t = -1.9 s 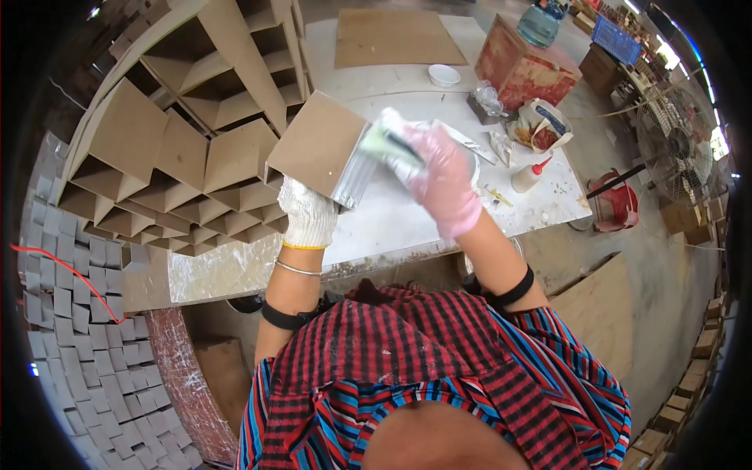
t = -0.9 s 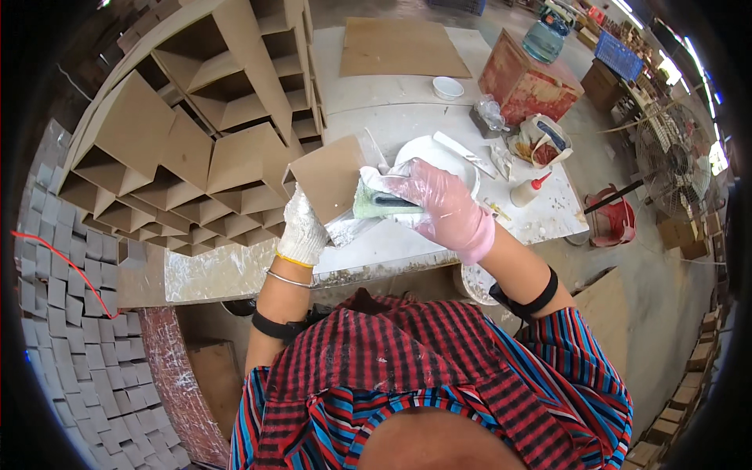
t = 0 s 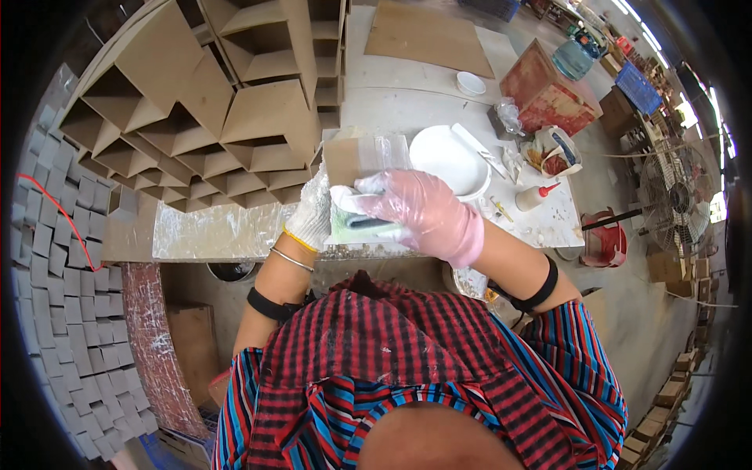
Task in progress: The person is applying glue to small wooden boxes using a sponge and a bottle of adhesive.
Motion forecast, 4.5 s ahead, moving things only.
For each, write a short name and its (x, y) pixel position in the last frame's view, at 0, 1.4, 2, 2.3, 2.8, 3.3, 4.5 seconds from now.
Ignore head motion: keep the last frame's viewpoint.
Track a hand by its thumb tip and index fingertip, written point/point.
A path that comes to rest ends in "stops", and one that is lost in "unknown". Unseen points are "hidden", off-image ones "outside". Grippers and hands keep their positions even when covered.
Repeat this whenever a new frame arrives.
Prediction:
small open wooden box: (362, 170) (350, 184) (344, 175) (358, 194) (347, 179) (345, 175) (359, 175)
light green sponge pad: (362, 221) (334, 212) (410, 133) (340, 167) (340, 195) (353, 190) (348, 234)
left hand: (366, 186)/(371, 171) (358, 197)/(364, 182) (287, 136)/(333, 132) (303, 141)/(340, 135) (303, 135)/(338, 135) (306, 141)/(339, 138) (330, 183)/(342, 176)
right hand: (374, 218)/(350, 196) (348, 217)/(318, 193) (408, 151)/(417, 112) (360, 175)/(333, 158) (365, 193)/(333, 182) (369, 198)/(348, 169) (360, 202)/(325, 183)

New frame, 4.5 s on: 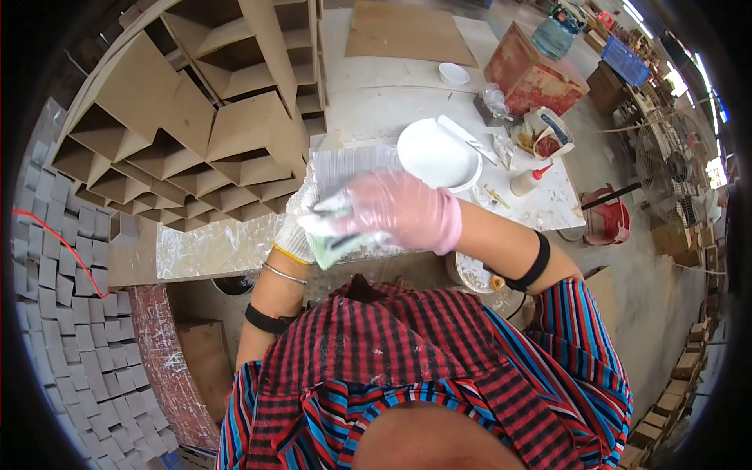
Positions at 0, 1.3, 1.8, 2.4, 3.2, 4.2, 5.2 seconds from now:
small open wooden box: (350, 176) (350, 190) (349, 160) (334, 137) (340, 144) (355, 179) (348, 195)
light green sponge pad: (338, 235) (372, 127) (396, 124) (357, 176) (394, 165) (381, 102) (327, 184)
left hand: (322, 187)/(334, 179) (322, 177)/(347, 164) (306, 146)/(331, 133) (294, 138)/(322, 119) (303, 142)/(323, 128) (305, 153)/(341, 147) (336, 177)/(355, 174)
right hand: (349, 203)/(311, 187) (374, 132)/(363, 100) (395, 144)/(392, 103) (377, 179)/(369, 143) (401, 173)/(405, 140) (397, 134)/(378, 97) (342, 194)/(316, 164)

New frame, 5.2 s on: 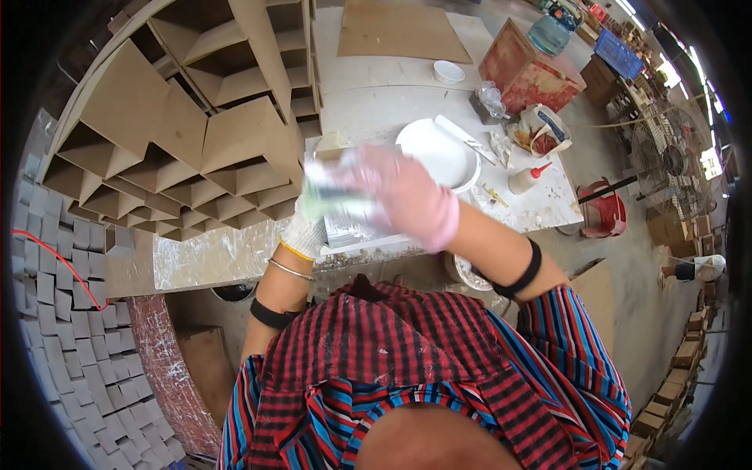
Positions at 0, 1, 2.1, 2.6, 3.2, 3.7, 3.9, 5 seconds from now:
small open wooden box: (353, 202) (359, 202) (355, 203) (364, 205) (344, 198) (366, 202) (361, 187) (339, 145)
light green sponge pad: (333, 195) (334, 162) (359, 148) (345, 136) (363, 206) (395, 117) (392, 121) (408, 152)
left hand: (340, 184)/(359, 180) (324, 173)/(344, 170) (300, 168)/(340, 171) (313, 174)/(344, 174) (309, 167)/(340, 160) (326, 177)/(345, 172) (324, 192)/(346, 175) (310, 136)/(332, 117)
right hand: (348, 204)/(322, 174) (340, 178)/(323, 141) (360, 164)/(354, 133) (354, 165)/(331, 131) (374, 205)/(350, 181) (396, 116)/(391, 96) (393, 123)/(388, 98) (394, 175)/(394, 133)

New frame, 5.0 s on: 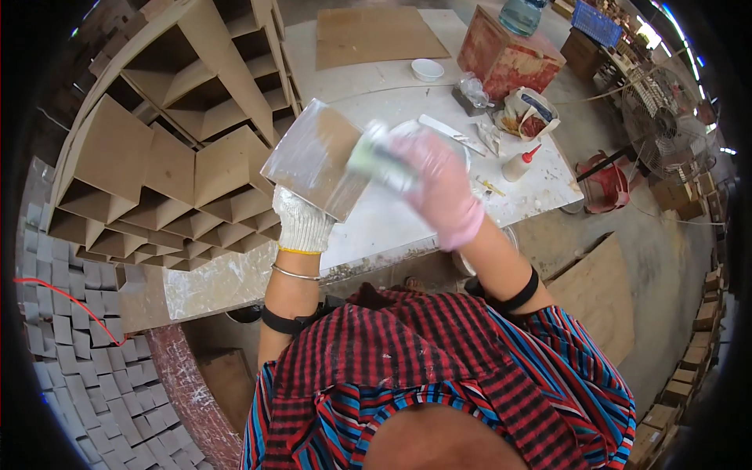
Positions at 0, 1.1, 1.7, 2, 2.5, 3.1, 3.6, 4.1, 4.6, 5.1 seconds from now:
small open wooden box: (320, 161) (326, 163) (328, 184) (343, 200) (343, 191) (358, 210) (342, 209) (340, 207) (356, 222) (346, 216)
light green sponge pad: (381, 160) (382, 139) (370, 178) (359, 148) (342, 231) (338, 122) (353, 190) (355, 213) (324, 202) (326, 146)
left hand: (290, 157)/(309, 135) (301, 155)/(316, 134) (292, 166)/(325, 151) (300, 171)/(331, 159) (314, 184)/(333, 175) (337, 202)/(339, 182) (323, 192)/(326, 176) (310, 178)/(336, 175) (344, 203)/(348, 184) (311, 194)/(331, 186)
right hand: (372, 184)/(363, 145) (391, 166)/(382, 125) (374, 183)/(363, 152) (366, 167)/(347, 135) (338, 223)/(310, 199) (331, 148)/(329, 107) (363, 191)/(348, 161) (360, 225)/(343, 184) (332, 221)/(311, 188) (334, 177)/(325, 139)

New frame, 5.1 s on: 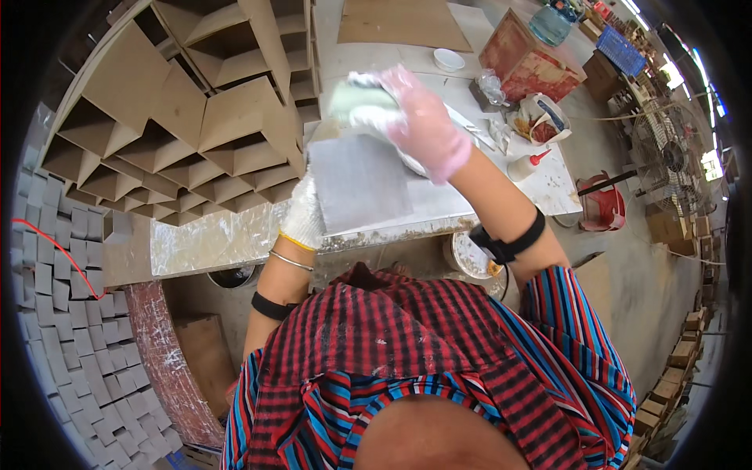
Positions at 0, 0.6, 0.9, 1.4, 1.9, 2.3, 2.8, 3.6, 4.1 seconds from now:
small open wooden box: (358, 182) (354, 183) (356, 181) (352, 171) (358, 171) (363, 163) (346, 143) (348, 130) (354, 157)
light green sponge pad: (358, 103) (378, 173) (390, 109) (367, 177) (330, 209) (414, 105) (418, 107) (362, 215) (395, 129)
left hand: (327, 154)/(348, 150) (331, 152)/(357, 149) (319, 151)/(348, 146) (336, 158)/(353, 144) (340, 155)/(353, 151) (348, 165)/(359, 151) (314, 134)/(336, 115) (311, 124)/(330, 111) (324, 133)/(349, 124)
right hand: (361, 136)/(359, 96) (378, 170)/(368, 133) (391, 131)/(394, 93) (372, 181)/(362, 148) (346, 208)/(322, 182) (417, 93)/(409, 86) (417, 108)/(422, 80) (366, 227)/(362, 171) (395, 138)/(393, 98)

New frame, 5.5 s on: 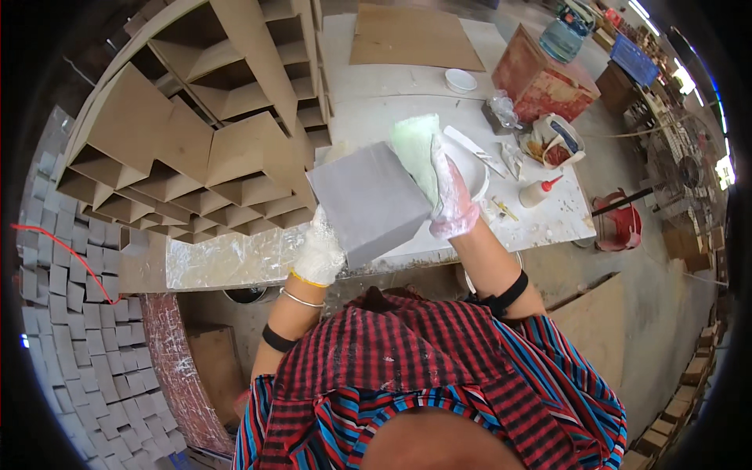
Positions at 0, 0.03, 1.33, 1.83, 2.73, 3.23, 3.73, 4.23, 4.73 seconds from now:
small open wooden box: (369, 202) (366, 201) (202, 324) (154, 330) (133, 272) (122, 267) stops
light green sponge pad: (417, 153) (416, 154) (290, 253) (253, 285) (210, 272) (210, 274) (248, 282) (283, 294) (277, 290)
left hand: (339, 198)/(355, 183) (334, 202)/(350, 187) (236, 326)/(228, 306) (158, 329)/(166, 314) (130, 267)/(141, 269) (130, 253)/(129, 251) (108, 244)/(108, 232) (87, 215)/(106, 202) (95, 177)/(107, 169)
right hand: (434, 139)/(406, 138) (433, 141)/(406, 140) (291, 254)/(284, 231) (247, 289)/(243, 268) (207, 275)/(210, 264) (204, 278)/(212, 264) (243, 285)/(248, 265) (276, 292)/(282, 272) (270, 287)/(281, 270)

